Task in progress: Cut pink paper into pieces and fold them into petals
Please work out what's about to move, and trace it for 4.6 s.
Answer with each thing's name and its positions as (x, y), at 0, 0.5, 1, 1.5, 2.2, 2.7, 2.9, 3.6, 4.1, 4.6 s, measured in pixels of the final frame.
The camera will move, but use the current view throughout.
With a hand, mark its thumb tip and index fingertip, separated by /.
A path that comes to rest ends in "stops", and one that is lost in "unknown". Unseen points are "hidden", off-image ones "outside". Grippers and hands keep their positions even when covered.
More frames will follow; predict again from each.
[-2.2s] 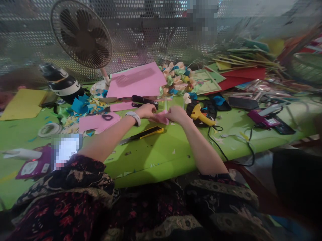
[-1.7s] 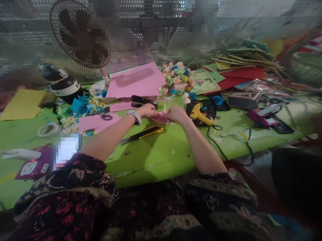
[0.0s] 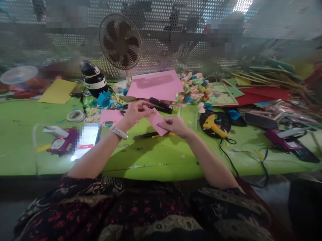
small pink paper piece: (157, 122) (147, 125) (151, 123) (152, 125) (154, 125) (156, 126) (155, 125) (151, 121) (153, 119) (152, 119)
left hand: (155, 113)/(152, 107) (150, 116)/(148, 119) (152, 117)/(156, 120) (157, 129)/(158, 125) (156, 129)/(158, 126) (159, 130)/(158, 131) (158, 128)/(156, 131) (157, 130)/(154, 131) (154, 125)/(152, 128) (153, 123)/(150, 126)
right hand: (155, 124)/(160, 128) (155, 128)/(152, 122) (153, 122)/(157, 125) (152, 121)/(159, 122) (154, 121)/(159, 120) (156, 120)/(160, 122) (154, 120)/(159, 123) (152, 124)/(160, 130) (154, 121)/(160, 127) (155, 126)/(157, 128)

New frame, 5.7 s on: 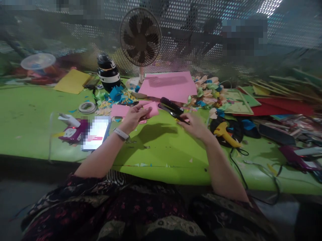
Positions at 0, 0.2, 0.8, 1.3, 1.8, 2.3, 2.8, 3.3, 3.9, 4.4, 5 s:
yellow and black utility knife: (179, 117) (178, 113) (176, 115) (175, 118) (175, 119) (174, 119) (171, 122) (156, 140) (160, 139) stops
small pink paper piece: (151, 110) (149, 109) (150, 109) (152, 112) (153, 112) (152, 112) (154, 114) (153, 114) (183, 116) (186, 122) (186, 120)
left hand: (153, 108)/(151, 105) (151, 107)/(149, 104) (153, 109)/(150, 106) (154, 110)/(149, 114) (155, 111)/(152, 113) (154, 109)/(150, 113) (157, 110)/(149, 116) (155, 110)/(148, 113) (187, 115)/(180, 116) (184, 120)/(183, 121) (184, 121)/(182, 122)
right hand: (177, 122)/(178, 119) (182, 118)/(181, 110) (179, 119)/(175, 112) (177, 120)/(172, 113) (175, 121)/(171, 115) (175, 122)/(170, 116) (172, 124)/(167, 118) (161, 140)/(157, 138) (188, 123)/(189, 124) (191, 125)/(192, 129) (188, 122)/(189, 127)

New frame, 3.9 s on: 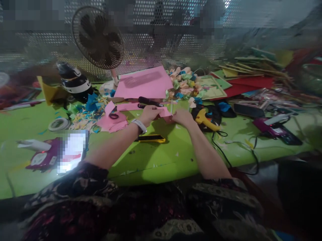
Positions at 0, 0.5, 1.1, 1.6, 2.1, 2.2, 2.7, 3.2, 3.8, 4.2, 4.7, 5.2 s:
small pink paper piece: (164, 112) (170, 116) (170, 115) (171, 118) (170, 118) (171, 118) (168, 119) stops
long pink paper strip: (128, 106) (128, 106) (128, 106) (128, 106) (128, 106) (128, 106) (128, 106) (128, 106) (130, 105) (130, 105) (126, 98) (128, 100)
left hand: (166, 111)/(159, 113) (166, 115)/(165, 117) (166, 116)/(165, 117) (166, 115)/(164, 115) (165, 117)/(168, 115) (165, 117)/(168, 115) (127, 106)/(127, 103) (123, 104)/(122, 103) (124, 102)/(122, 104) (122, 99)/(124, 100) (115, 92)/(116, 94) (121, 88)/(118, 88)

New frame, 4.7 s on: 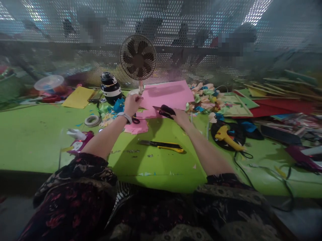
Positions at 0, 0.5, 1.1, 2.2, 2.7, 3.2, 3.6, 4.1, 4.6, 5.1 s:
long pink paper strip: (149, 105) (155, 109) (161, 133) (162, 128) (161, 130) (161, 133) stops
left hand: (141, 99)/(142, 100) (152, 97)/(149, 97) (163, 116)/(160, 122) (169, 139)/(167, 136) (154, 121)/(159, 128) (163, 128)/(157, 131) stops
right hand: (172, 115)/(171, 111) (175, 106)/(175, 95) (154, 129)/(157, 132) (163, 129)/(167, 130) (163, 132)/(167, 131) (166, 128)/(167, 129) (165, 128)/(167, 130) (165, 128)/(168, 131) (163, 130)/(167, 133) (163, 130)/(167, 134)

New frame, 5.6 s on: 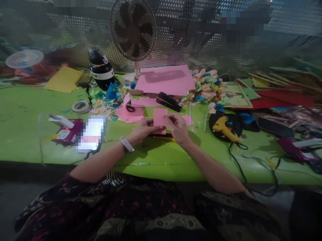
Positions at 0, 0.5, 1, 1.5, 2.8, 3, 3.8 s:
yellow and black utility knife: (163, 136) (163, 136) (163, 136) (163, 136) (163, 136) (163, 136) (176, 111)
long pink paper strip: (160, 121) (165, 118) (161, 111) (162, 110) (159, 113) (153, 113) (141, 102)
left hand: (166, 128)/(165, 122) (168, 136)/(163, 132) (164, 125)/(162, 121) (162, 125)/(160, 120) (155, 110)/(155, 113) (156, 114)/(150, 112) (142, 101)/(139, 101)
right hand: (162, 116)/(165, 121) (168, 112)/(171, 118) (158, 121)/(167, 125) (157, 125)/(162, 125) (158, 126)/(163, 129) (155, 135)/(161, 131) (181, 120)/(179, 112)

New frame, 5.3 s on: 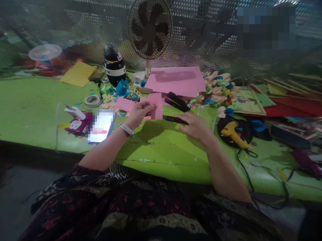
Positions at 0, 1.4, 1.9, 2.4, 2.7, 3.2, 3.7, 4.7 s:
yellow and black utility knife: (176, 120) (166, 131) stops
long pink paper strip: (156, 106) (161, 115) (156, 113) (161, 119) (166, 117) (167, 119) stops
left hand: (159, 104)/(153, 107) (166, 117)/(159, 115) (158, 110)/(155, 111) unknown
right hand: (181, 125)/(173, 117) (168, 124)/(164, 114) (169, 121)/(164, 119) (167, 126)/(161, 124) (169, 118)/(169, 122) (168, 118)/(173, 120) (169, 118)/(173, 120) (172, 115)/(173, 118)

